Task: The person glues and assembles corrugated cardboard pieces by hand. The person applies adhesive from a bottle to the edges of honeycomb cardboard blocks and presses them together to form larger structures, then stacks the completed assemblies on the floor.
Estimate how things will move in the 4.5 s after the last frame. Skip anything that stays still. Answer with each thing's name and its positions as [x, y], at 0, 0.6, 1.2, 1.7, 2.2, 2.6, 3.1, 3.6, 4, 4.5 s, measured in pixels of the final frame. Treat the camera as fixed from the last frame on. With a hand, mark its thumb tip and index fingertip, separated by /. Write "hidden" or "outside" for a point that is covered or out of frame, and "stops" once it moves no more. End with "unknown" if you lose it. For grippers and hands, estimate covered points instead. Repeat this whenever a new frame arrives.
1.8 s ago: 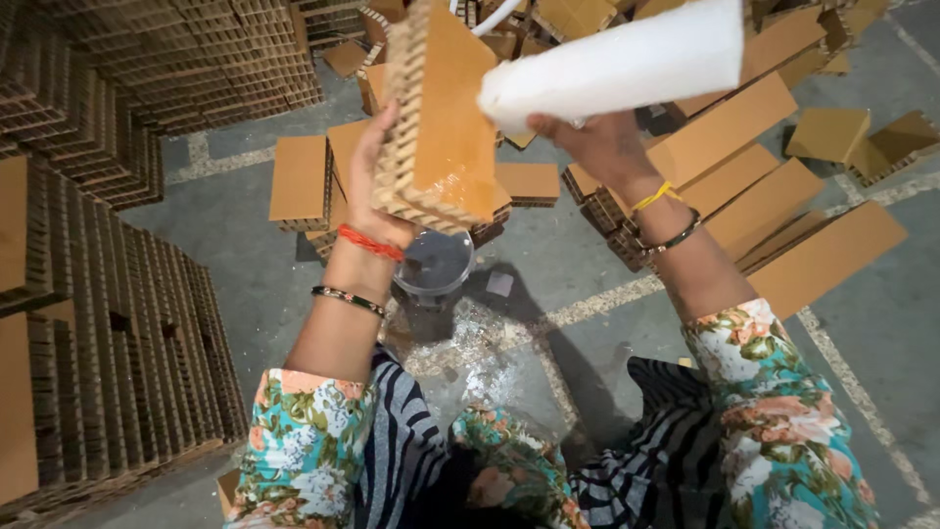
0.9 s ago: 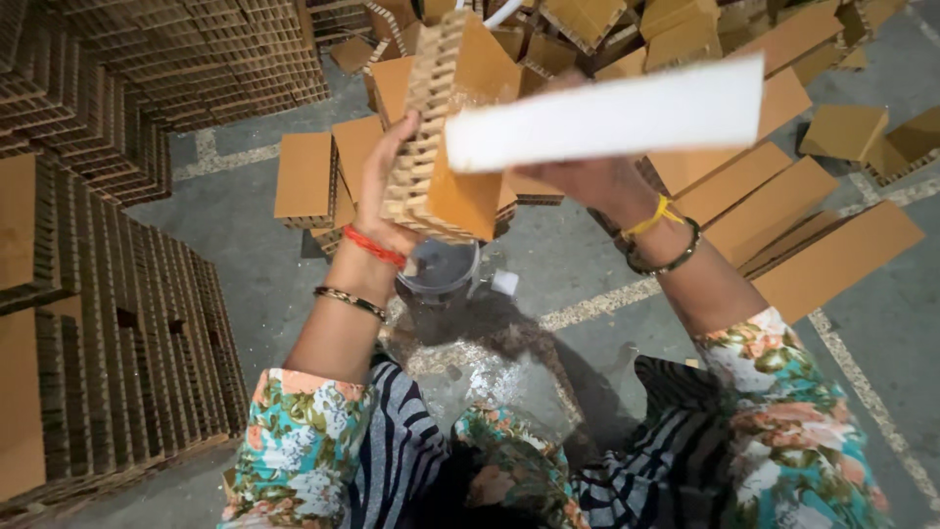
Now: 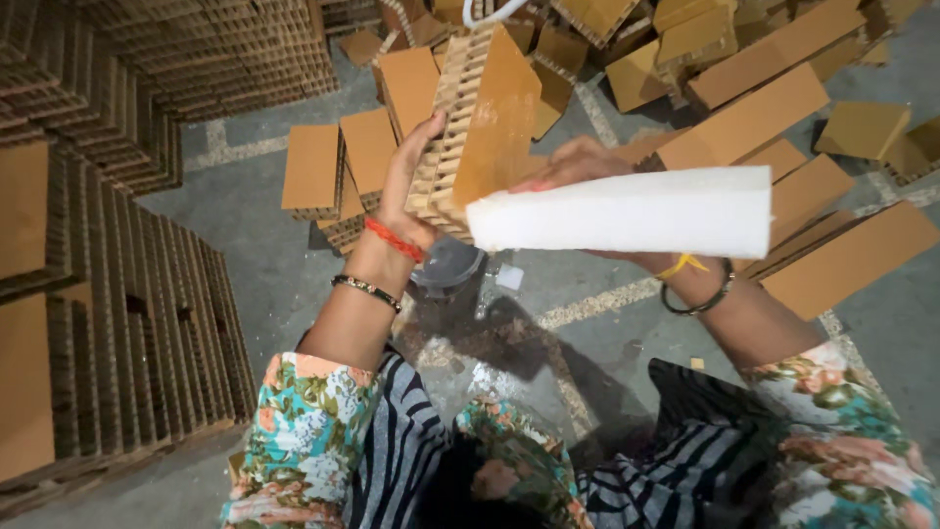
white foam applicator: [620, 213] [694, 94] [807, 122] [634, 173] [461, 222] [482, 203] [496, 229] [579, 207] [557, 157] [642, 175]
short honeycomb cardboard block: [476, 129] [512, 210] [559, 288] stops
short honeycomb cardboard block: [311, 169] [311, 169] [311, 169] [311, 169] [311, 169] [311, 169] [315, 115] [328, 123] [441, 140] [537, 196]
left hand: [440, 115]/[475, 113] [487, 202]/[516, 207] [506, 328]/[500, 327] [471, 138]/[482, 119] [284, 113]/[284, 59] [332, 149]/[293, 100] [353, 176]/[308, 132] [316, 126]/[315, 136] [381, 187]/[399, 148] [497, 233]/[506, 228]
right hand: [555, 243]/[535, 204] [647, 113]/[671, 99] [751, 169]/[780, 145] [617, 221]/[614, 195] [459, 247]/[464, 219] [469, 233]/[484, 209] [491, 249]/[500, 224] [574, 215]/[557, 216] [505, 198]/[506, 170] [561, 168]/[589, 151]

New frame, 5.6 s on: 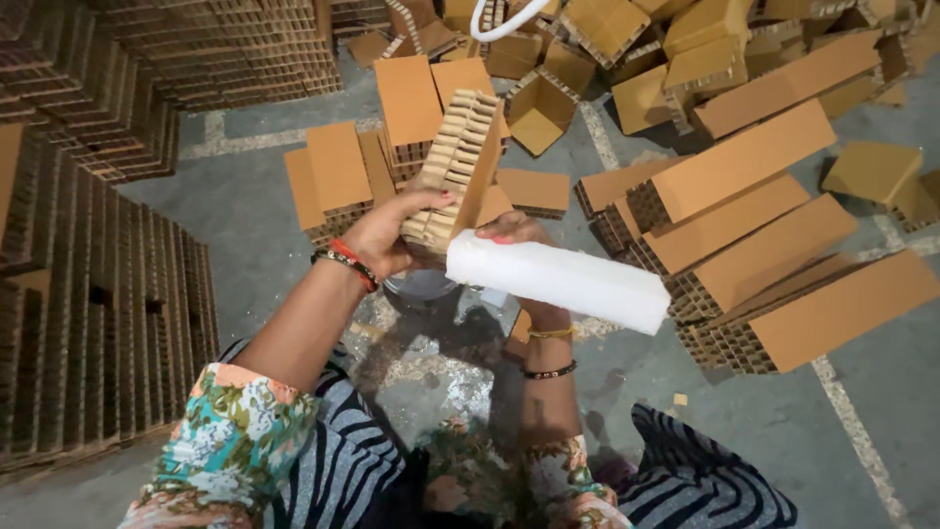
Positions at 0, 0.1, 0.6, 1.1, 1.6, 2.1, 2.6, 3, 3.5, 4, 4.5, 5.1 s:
white foam applicator: [558, 279] [567, 274] [632, 229] [577, 226] [575, 232] [651, 235] [627, 231] [637, 234] [501, 233] [502, 275] [456, 329] [450, 303]
short honeycomb cardboard block: [455, 173] [457, 182] [496, 246] [452, 161] [450, 166] [485, 243] [468, 200] [460, 180] [394, 136] [384, 129] [419, 98] [542, 150]
left hand: [444, 200]/[458, 190] [449, 206]/[460, 198] [491, 272]/[493, 223] [436, 200]/[454, 188] [424, 212]/[441, 206] [466, 272]/[482, 249] [440, 228]/[459, 230] [439, 217]/[459, 207] [407, 144]/[403, 112] [398, 144]/[418, 121] [396, 137]/[426, 129] [465, 152]/[506, 159]
right hand: [522, 258]/[504, 244] [492, 262]/[507, 238] [559, 210]/[590, 187] [499, 226]/[522, 194] [491, 230]/[513, 198] [561, 210]/[599, 183] [553, 222]/[583, 199] [577, 216]/[600, 198] [468, 267]/[487, 232] [474, 294]/[486, 272] [446, 336]/[462, 314] [585, 220]/[543, 193]

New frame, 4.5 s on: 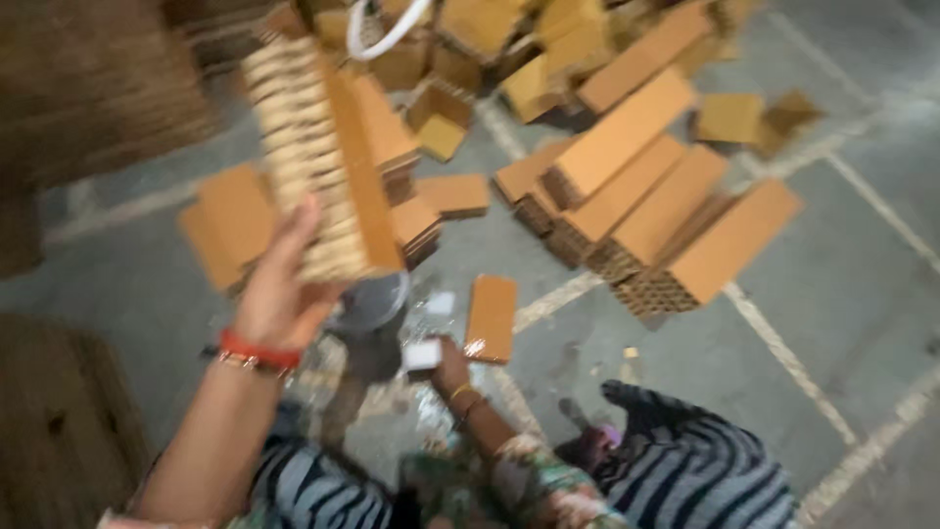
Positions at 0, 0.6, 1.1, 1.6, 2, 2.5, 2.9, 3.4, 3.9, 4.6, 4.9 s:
white foam applicator: [421, 356] [406, 337] stops
short honeycomb cardboard block: [323, 159] [441, 178] [549, 199] [825, 303] [829, 293] [703, 185] [537, 156] [389, 183] [408, 193] [410, 194] [365, 175]
long honeycomb cardboard strip: [733, 241] [733, 241] [733, 241] [733, 241] [734, 198] [522, 79] [377, 65] [162, 89] [214, 105] [222, 102] [175, 92]
left hand: [310, 198]/[339, 179] [383, 192]/[426, 188] [484, 210]/[468, 185] [674, 282]/[686, 236] [662, 263]/[642, 221] [440, 287]/[464, 236] [372, 260]/[378, 212] [344, 279]/[239, 172] [369, 300]/[260, 193] [374, 298]/[267, 200] [306, 266]/[324, 216]
right hand: [414, 365]/[423, 339] [515, 225]/[470, 209] [596, 233]/[546, 202] [828, 342]/[834, 279] [833, 335]/[824, 272] [704, 245]/[678, 155] [550, 215]/[499, 152] [411, 249]/[414, 181] [416, 255]/[411, 192] [421, 255]/[416, 201] [492, 232]/[453, 171]

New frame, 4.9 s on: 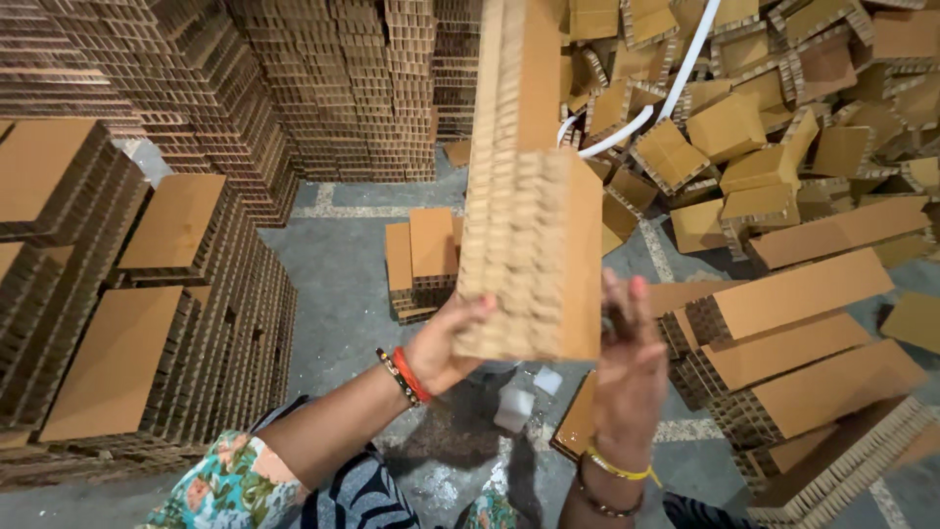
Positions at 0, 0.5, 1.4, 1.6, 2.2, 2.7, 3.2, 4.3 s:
short honeycomb cardboard block: [579, 417] [579, 417] [579, 417] [579, 417] [579, 417] [588, 408] [725, 255] [589, 263]
short honeycomb cardboard block: [558, 253] [574, 344] [454, 197] [397, 184] [382, 172] [389, 137] [409, 146] [383, 130]
long honeycomb cardboard strip: [496, 169] [658, 282] [570, 290] [520, 280] [485, 297] [466, 265] [474, 259] [452, 262]
left hand: [490, 305]/[508, 271] [494, 322]/[553, 366] [488, 289]/[499, 280] [487, 317]/[499, 286] [501, 339]/[513, 305] [490, 304]/[497, 307] [493, 298]/[501, 299] [496, 297]/[506, 294]
right hand: [661, 339]/[634, 275] [637, 319]/[598, 272] [714, 376]/[737, 314] [673, 368]/[717, 298] [573, 462]/[619, 457] [585, 411]/[598, 406] [698, 351]/[698, 333] [675, 324]/[652, 306]

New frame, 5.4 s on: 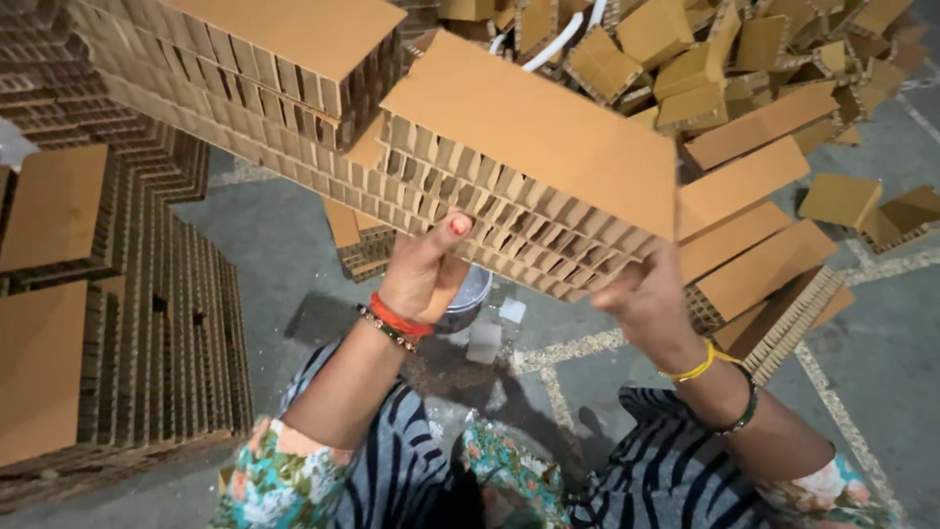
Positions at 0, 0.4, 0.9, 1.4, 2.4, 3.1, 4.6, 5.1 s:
short honeycomb cardboard block: [532, 162] [528, 182] [525, 170] [536, 173] [553, 128] [560, 197] outside outside
short honeycomb cardboard block: [272, 44] [292, 78] [307, 80] [313, 83] [237, 85] [413, 340] outside outside
long honeycomb cardboard strip: [352, 179] [368, 202] [371, 203] [379, 203] [400, 200] [498, 267] outside outside
left hand: [460, 228]/[450, 182] [489, 252]/[473, 198] [497, 253]/[483, 209] [500, 252]/[483, 203] [395, 209]/[391, 169] [373, 491]/[244, 376] [80, 411]/outside [109, 397]/outside
right hand: [600, 299]/[626, 187] [606, 276]/[625, 205] [613, 272]/[630, 211] [617, 269]/[632, 209] [623, 230]/[612, 184] [597, 205]/[601, 212] [596, 212]/[567, 188] [588, 214]/[559, 192]

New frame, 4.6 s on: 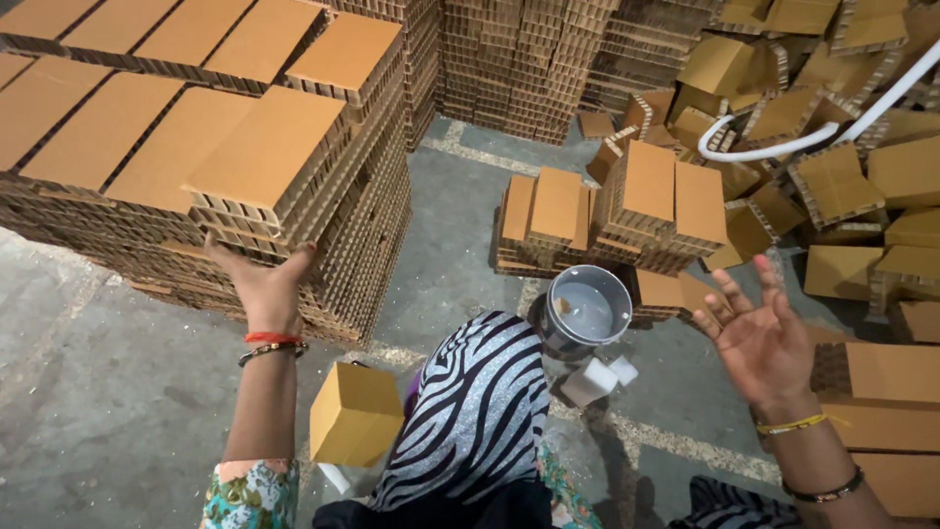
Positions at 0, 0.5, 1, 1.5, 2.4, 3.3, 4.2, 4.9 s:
white foam applicator: [589, 382] [589, 382] [589, 382] [589, 382] [589, 382] [589, 382] [601, 363] [663, 311]
long honeycomb cardboard strip: [311, 169] [323, 176] [324, 173] [337, 147] [337, 147] [337, 147] hidden hidden
short honeycomb cardboard block: [555, 204] [555, 204] [555, 204] [555, 204] [555, 204] [555, 204] [555, 204] [545, 147]
left hand: [309, 250]/[219, 222] [326, 251]/[221, 235] [314, 257]/[213, 247] [346, 320]/[264, 315] [431, 161]/[403, 136] [425, 247]/[416, 230] [538, 235]/[551, 229] [529, 146]/[542, 140]
right hand: [783, 295]/[758, 263] [773, 293]/[747, 263] [773, 294]/[746, 264] [799, 295]/[770, 270] [869, 337]/[835, 303] [858, 330]/[824, 303] [589, 378]/[604, 350] [652, 322]/[660, 314]

